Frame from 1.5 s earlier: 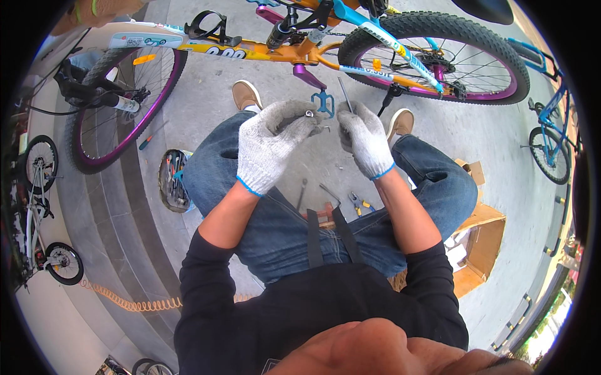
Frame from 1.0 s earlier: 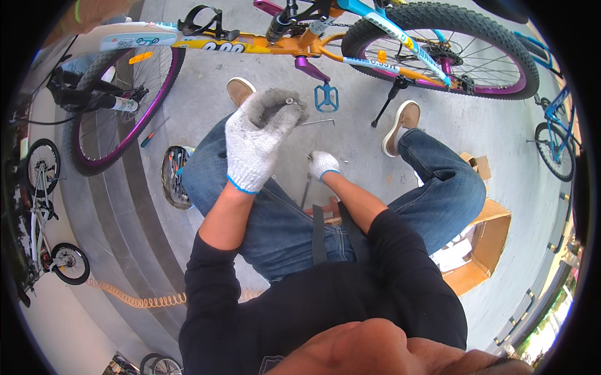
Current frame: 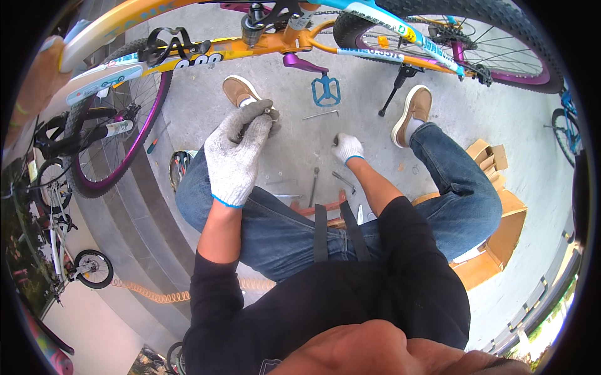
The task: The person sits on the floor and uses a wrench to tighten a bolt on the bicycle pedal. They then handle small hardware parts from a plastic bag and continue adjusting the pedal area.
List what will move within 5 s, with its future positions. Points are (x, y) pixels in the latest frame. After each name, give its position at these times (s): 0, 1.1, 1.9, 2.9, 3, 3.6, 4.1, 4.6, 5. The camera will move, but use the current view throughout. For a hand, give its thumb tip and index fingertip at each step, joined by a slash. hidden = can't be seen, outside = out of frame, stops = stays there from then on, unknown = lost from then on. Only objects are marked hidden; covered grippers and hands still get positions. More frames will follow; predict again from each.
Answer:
silver sleeve bolt: (269, 111) (323, 134) (321, 132) stops
left hand: (262, 120)/(265, 105) (310, 145)/(312, 126) (307, 141)/(307, 126) (305, 143)/(308, 129) (306, 142)/(309, 129) (308, 141)/(305, 127) (308, 144)/(306, 130) (307, 139)/(307, 127) (307, 139)/(307, 125)
right hand: (335, 144)/(337, 141) (328, 148)/(334, 123) (329, 141)/(333, 117) (326, 142)/(334, 118) (326, 141)/(333, 119) (331, 141)/(331, 125) (327, 141)/(321, 129) (329, 138)/(328, 122) (329, 139)/(328, 125)

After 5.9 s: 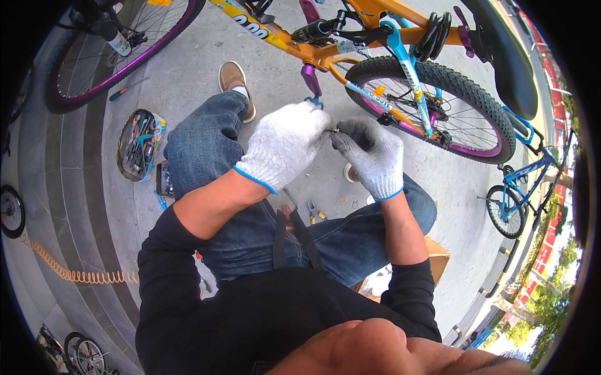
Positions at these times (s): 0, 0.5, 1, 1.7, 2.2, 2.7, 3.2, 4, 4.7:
right hand: (336, 139)/(343, 127) (336, 138)/(345, 125) (340, 138)/(347, 124) (336, 145)/(339, 133) (335, 142)/(340, 129) (335, 141)/(338, 129) (337, 141)/(343, 129) (342, 136)/(340, 131) (345, 131)/(335, 141)

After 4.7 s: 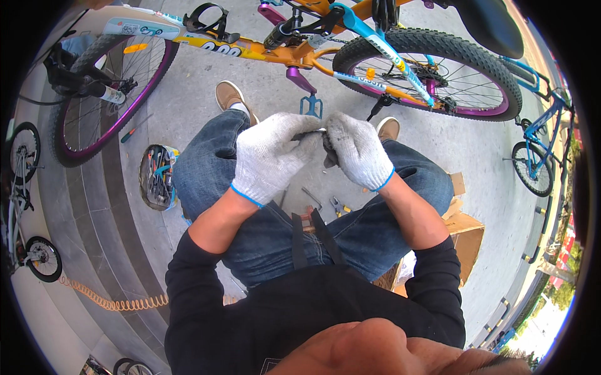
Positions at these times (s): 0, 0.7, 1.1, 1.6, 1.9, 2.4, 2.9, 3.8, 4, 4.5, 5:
silver sleeve bolt: (320, 130) (317, 127) (319, 131) (319, 129) hidden hidden hidden (304, 128) hidden hidden hidden
left hand: (311, 135)/(312, 121) (309, 136)/(308, 121) (311, 138)/(311, 122) (310, 133)/(309, 124) (304, 127)/(307, 123) (298, 142)/(302, 122) (310, 142)/(310, 132) (295, 120)/(310, 137) (307, 137)/(310, 128) (295, 114)/(296, 143) (255, 111)/(268, 134)
right hand: (331, 124)/(326, 137) (325, 138)/(324, 120) (324, 141)/(325, 126) (319, 137)/(323, 121) (313, 138)/(316, 120) (307, 137)/(312, 121) (318, 128)/(331, 155) (325, 129)/(315, 160) (318, 122)/(315, 151) (313, 128)/(317, 115) (327, 177)/(326, 173)

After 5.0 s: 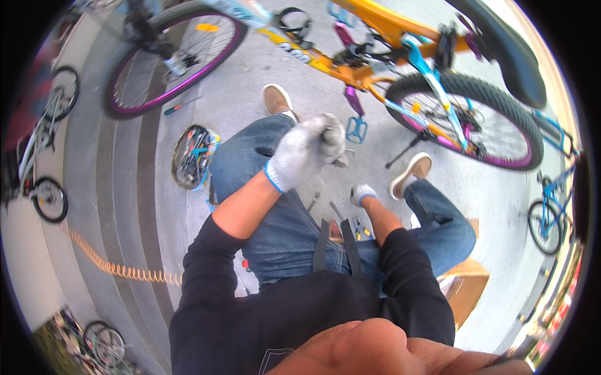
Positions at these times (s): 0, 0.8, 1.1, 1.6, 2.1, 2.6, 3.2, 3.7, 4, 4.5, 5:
clear plastic bag of long bolts: hidden (244, 155) (244, 155) (244, 155) (253, 150) (223, 153) (211, 186) (217, 191) (219, 189) (223, 192) (215, 184)
left hand: (325, 113)/(329, 137) (254, 196)/(257, 193) (232, 188)/(234, 184) (233, 164)/(232, 164) (251, 155)/(248, 159) (221, 159)/(225, 158) (201, 201)/(199, 186) (218, 194)/(214, 183) (219, 193)/(213, 181) (224, 197)/(215, 182) (186, 204)/(193, 181)
right hand: (354, 198)/(354, 194) (347, 194)/(351, 190) (354, 198)/(358, 195) (361, 203)/(364, 200) (367, 204)/(370, 202) (364, 118)/(363, 110) (234, 180)/(227, 170) (235, 194)/(226, 181) (234, 191)/(225, 178) (237, 192)/(228, 180) (244, 161)/(237, 158)

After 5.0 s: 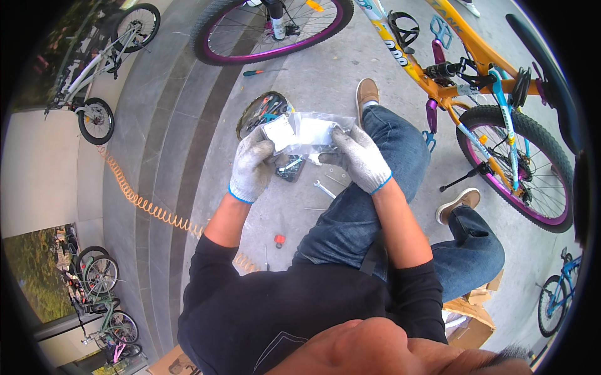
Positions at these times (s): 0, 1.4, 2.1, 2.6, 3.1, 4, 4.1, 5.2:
small white-labelled bag of screws: (316, 159) (310, 158) (356, 145) (361, 149) (363, 146) (366, 146) (368, 146) (358, 141)
left hand: (269, 144)/(280, 127) (278, 165)/(291, 151) (368, 144)/(371, 141) (366, 133)/(374, 136) (369, 144)/(371, 138) (361, 141)/(362, 142) (362, 142)/(363, 142) (366, 145)/(365, 142)
right hand: (336, 126)/(326, 124) (308, 130)/(309, 125) (383, 156)/(385, 142) (399, 156)/(391, 148) (396, 155)/(392, 145) (399, 153)/(393, 142) (400, 152)/(393, 141) (392, 158)/(403, 131)

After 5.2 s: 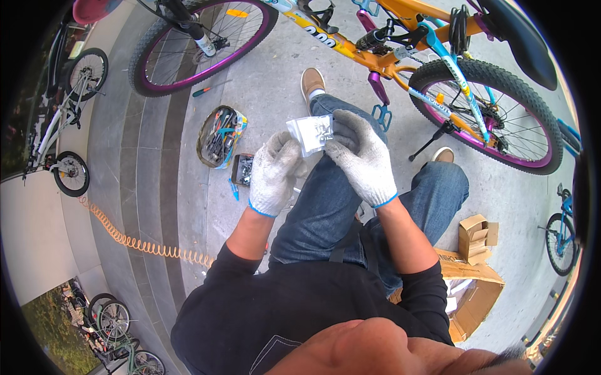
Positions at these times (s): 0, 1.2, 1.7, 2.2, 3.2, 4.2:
small white-labelled bag of screws: (312, 133) (283, 159) (272, 156) hidden hidden (249, 163)
left hand: (296, 142)/(297, 139) (245, 159)/(269, 140) (273, 167)/(270, 163) (253, 176)/(254, 176) (347, 127)/(344, 110) (375, 126)/(378, 117)
right hand: (329, 146)/(337, 115) (319, 162)/(316, 148) (407, 127)/(403, 116) (399, 154)/(397, 154) (371, 189)/(371, 185) (371, 172)/(375, 169)

